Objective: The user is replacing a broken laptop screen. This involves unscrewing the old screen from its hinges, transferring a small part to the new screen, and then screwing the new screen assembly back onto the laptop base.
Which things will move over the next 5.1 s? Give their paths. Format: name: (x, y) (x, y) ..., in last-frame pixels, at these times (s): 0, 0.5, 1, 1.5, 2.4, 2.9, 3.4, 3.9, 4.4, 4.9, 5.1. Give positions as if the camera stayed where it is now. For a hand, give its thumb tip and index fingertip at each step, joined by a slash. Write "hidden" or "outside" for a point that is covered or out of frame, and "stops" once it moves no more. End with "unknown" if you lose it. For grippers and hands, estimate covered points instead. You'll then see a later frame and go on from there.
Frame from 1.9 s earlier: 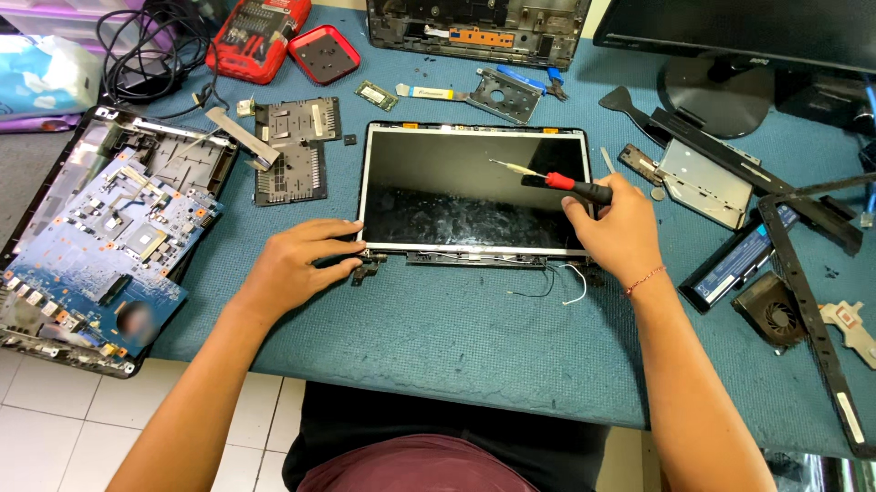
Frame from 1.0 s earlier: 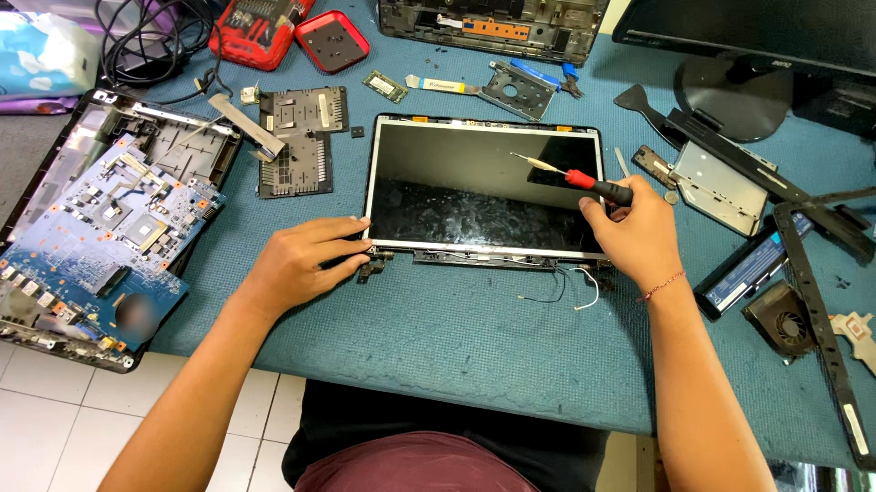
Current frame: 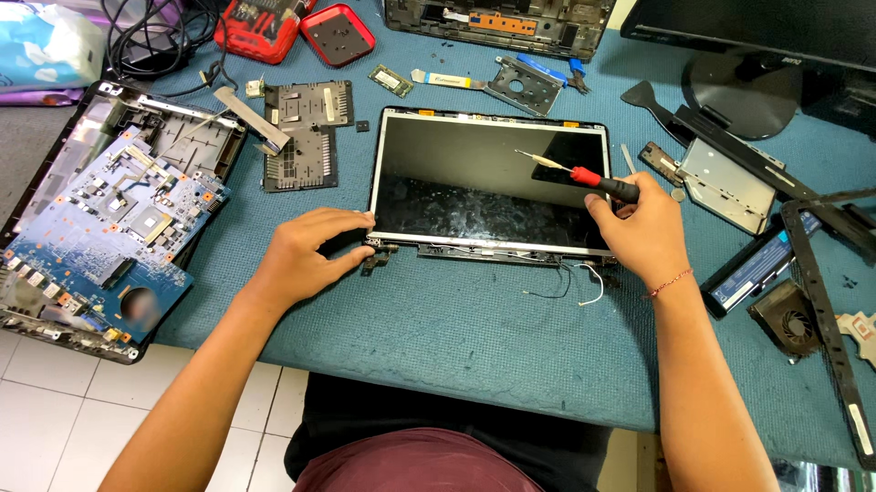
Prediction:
left hand: (372, 247)/(372, 227) (369, 243)/(366, 212) (367, 248)/(364, 214) (367, 253)/(358, 212) (365, 253)/(350, 222) (366, 252)/(337, 232) stops

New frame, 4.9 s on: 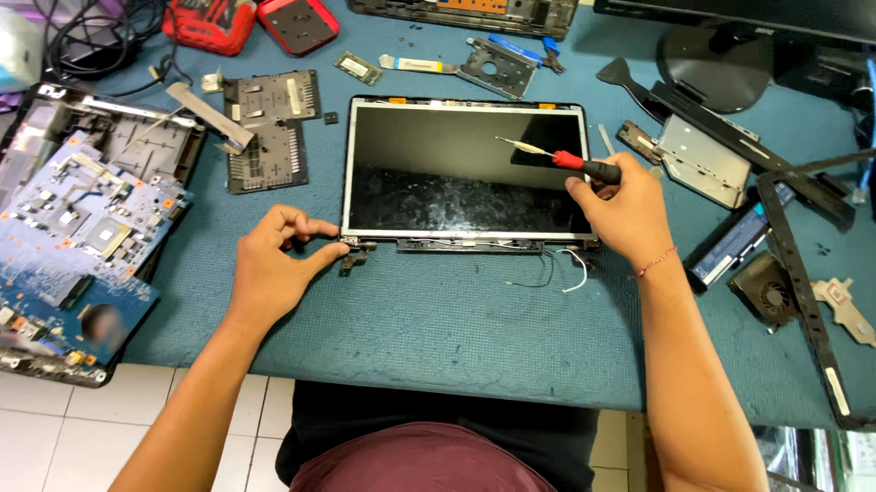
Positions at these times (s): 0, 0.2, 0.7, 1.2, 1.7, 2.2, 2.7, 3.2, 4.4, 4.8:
red and black screwdriver: (567, 160) (574, 158) (598, 182) (574, 196) (577, 204) (577, 207) (591, 213) (594, 218) (370, 305) (358, 325)
left hand: (345, 248)/(308, 236) (346, 247)/(310, 237) (342, 247)/(314, 236) (386, 168)/(373, 149) (366, 153)/(362, 131) (350, 153)/(346, 134) (336, 249)/(373, 178) (341, 252)/(378, 185) (338, 253)/(375, 181) (324, 246)/(363, 178)
right hand: (573, 184)/(593, 185) (577, 184)/(598, 185) (598, 221)/(611, 198) (593, 242)/(595, 200) (592, 232)/(598, 204) (598, 257)/(604, 209) (610, 263)/(612, 214) (612, 269)/(615, 218) (374, 260)/(392, 249) (349, 260)/(367, 264)

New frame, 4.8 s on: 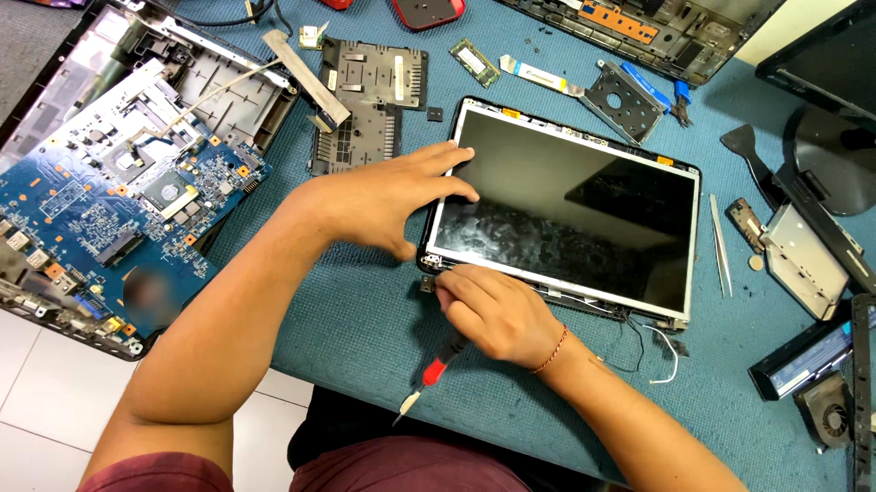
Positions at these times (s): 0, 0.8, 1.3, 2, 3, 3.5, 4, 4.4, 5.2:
red and black screwdriver: (434, 372) (466, 376) stops
left hand: (402, 262)/(462, 199) (425, 310)/(448, 193) (429, 281)/(426, 234) (426, 272)/(411, 258) (422, 273)/(418, 252) (426, 271)/(418, 250) (423, 268)/(412, 254) (433, 270)/(411, 261) (434, 271)/(415, 257)
right hand: (438, 296)/(452, 302) (460, 269)/(486, 309) (455, 282)/(485, 321) stops

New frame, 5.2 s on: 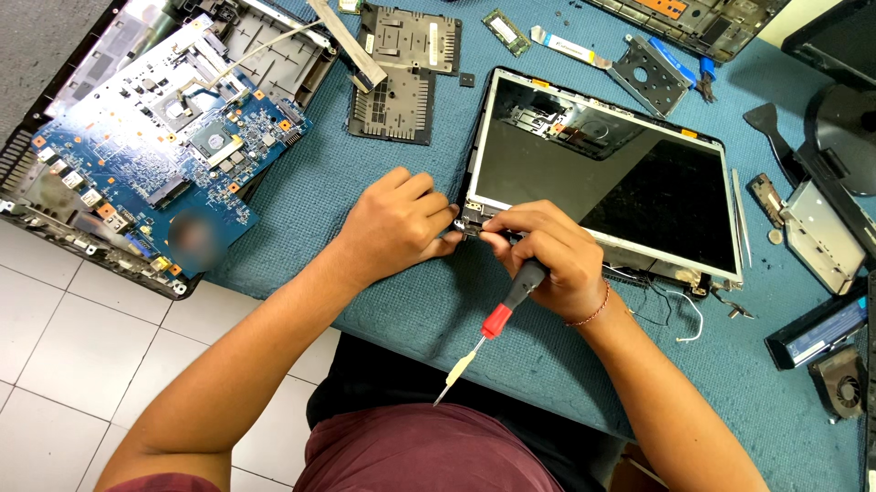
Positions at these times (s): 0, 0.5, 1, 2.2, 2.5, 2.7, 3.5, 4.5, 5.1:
red and black screwdriver: (495, 321) (494, 322) (494, 322) (494, 323) (496, 323) (496, 322) (481, 324) (521, 308) (825, 184)
laptop LCD panel with hinges: (604, 175) (602, 175) (602, 174) (603, 174) (605, 174) (604, 173) (607, 183) (656, 175) (701, 116)
left hand: (467, 227)/(447, 216) (470, 230)/(445, 214) (467, 227)/(447, 213) (459, 229)/(456, 205) (456, 229)/(454, 200) (458, 228)/(455, 200) (455, 257)/(462, 192) (502, 159)/(513, 156) (590, 7)/outside
right hand: (489, 232)/(516, 266) (488, 233)/(515, 267) (488, 234)/(515, 265) (488, 233)/(514, 266) (490, 233)/(515, 267) (490, 231)/(515, 265) (478, 244)/(500, 270) (546, 211)/(566, 243) (763, 203)/(807, 194)

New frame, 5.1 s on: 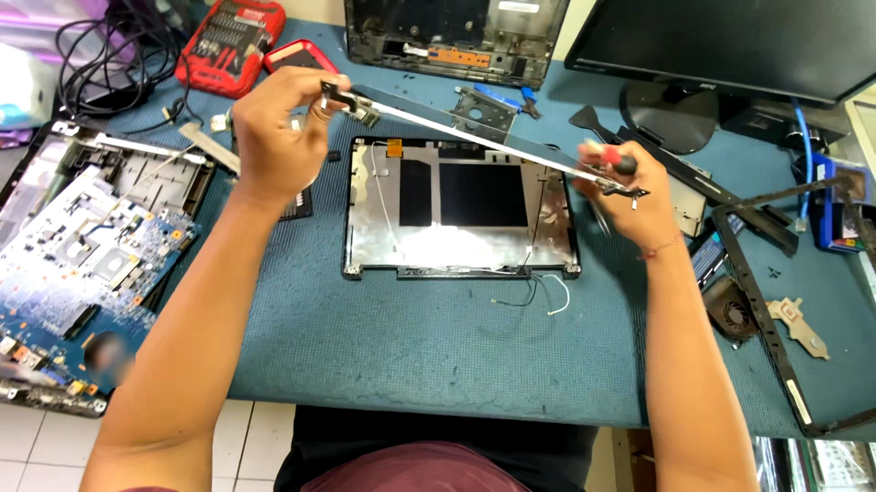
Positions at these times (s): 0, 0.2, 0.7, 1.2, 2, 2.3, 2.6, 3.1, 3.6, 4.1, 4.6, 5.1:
red and black screwdriver: (609, 157) (625, 85) outside (609, 2) outside outside outside outside outside outside (671, 5) (578, 117)
laptop LCD panel with hinges: (482, 137) (477, 95) (463, 13) (453, 15) (440, 7) (439, 4) outside outside outside (445, 1) outside (437, 39)
left hand: (347, 91)/(343, 85) (323, 41)/(332, 38) outside outside (457, 6)/outside outside outside outside outside outside (527, 7)/outside (416, 120)/(420, 120)
right hand: (579, 183)/(600, 168) (577, 128)/(607, 132) (563, 60)/(603, 61) (568, 50)/(578, 46) (579, 29)/(570, 32) (580, 27)/(570, 37) (593, 10)/(578, 14) (609, 1)/(598, 9) outside outside (663, 82)/(675, 62) (603, 142)/(605, 123)

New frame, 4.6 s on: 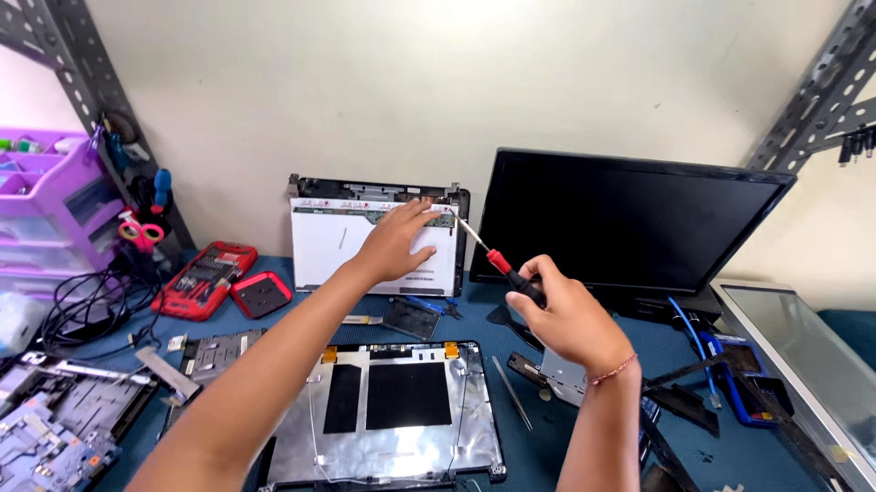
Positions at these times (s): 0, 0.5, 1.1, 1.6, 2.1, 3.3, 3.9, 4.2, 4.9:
red and black screwdriver: (498, 261) (487, 320) (484, 337) (407, 337) stops
laptop LCD panel with hinges: (374, 247) (360, 277) (360, 277) (360, 277) (360, 277) hidden hidden hidden hidden
left hand: (431, 250)/(438, 215) (343, 337)/(346, 337) (288, 405)/(281, 407) (251, 471)/(245, 462) (256, 475)/(252, 469) (253, 483)/(246, 481) (251, 482)/(245, 483) (248, 490)/(246, 486) (247, 481)/(244, 483)
right hand: (517, 304)/(524, 289) (515, 338)/(516, 322) (503, 342)/(510, 326) outside/(278, 476) (262, 488)/(276, 472) (266, 488)/(268, 478) outside/(273, 481) (269, 486)/(274, 468) (266, 486)/(275, 466)

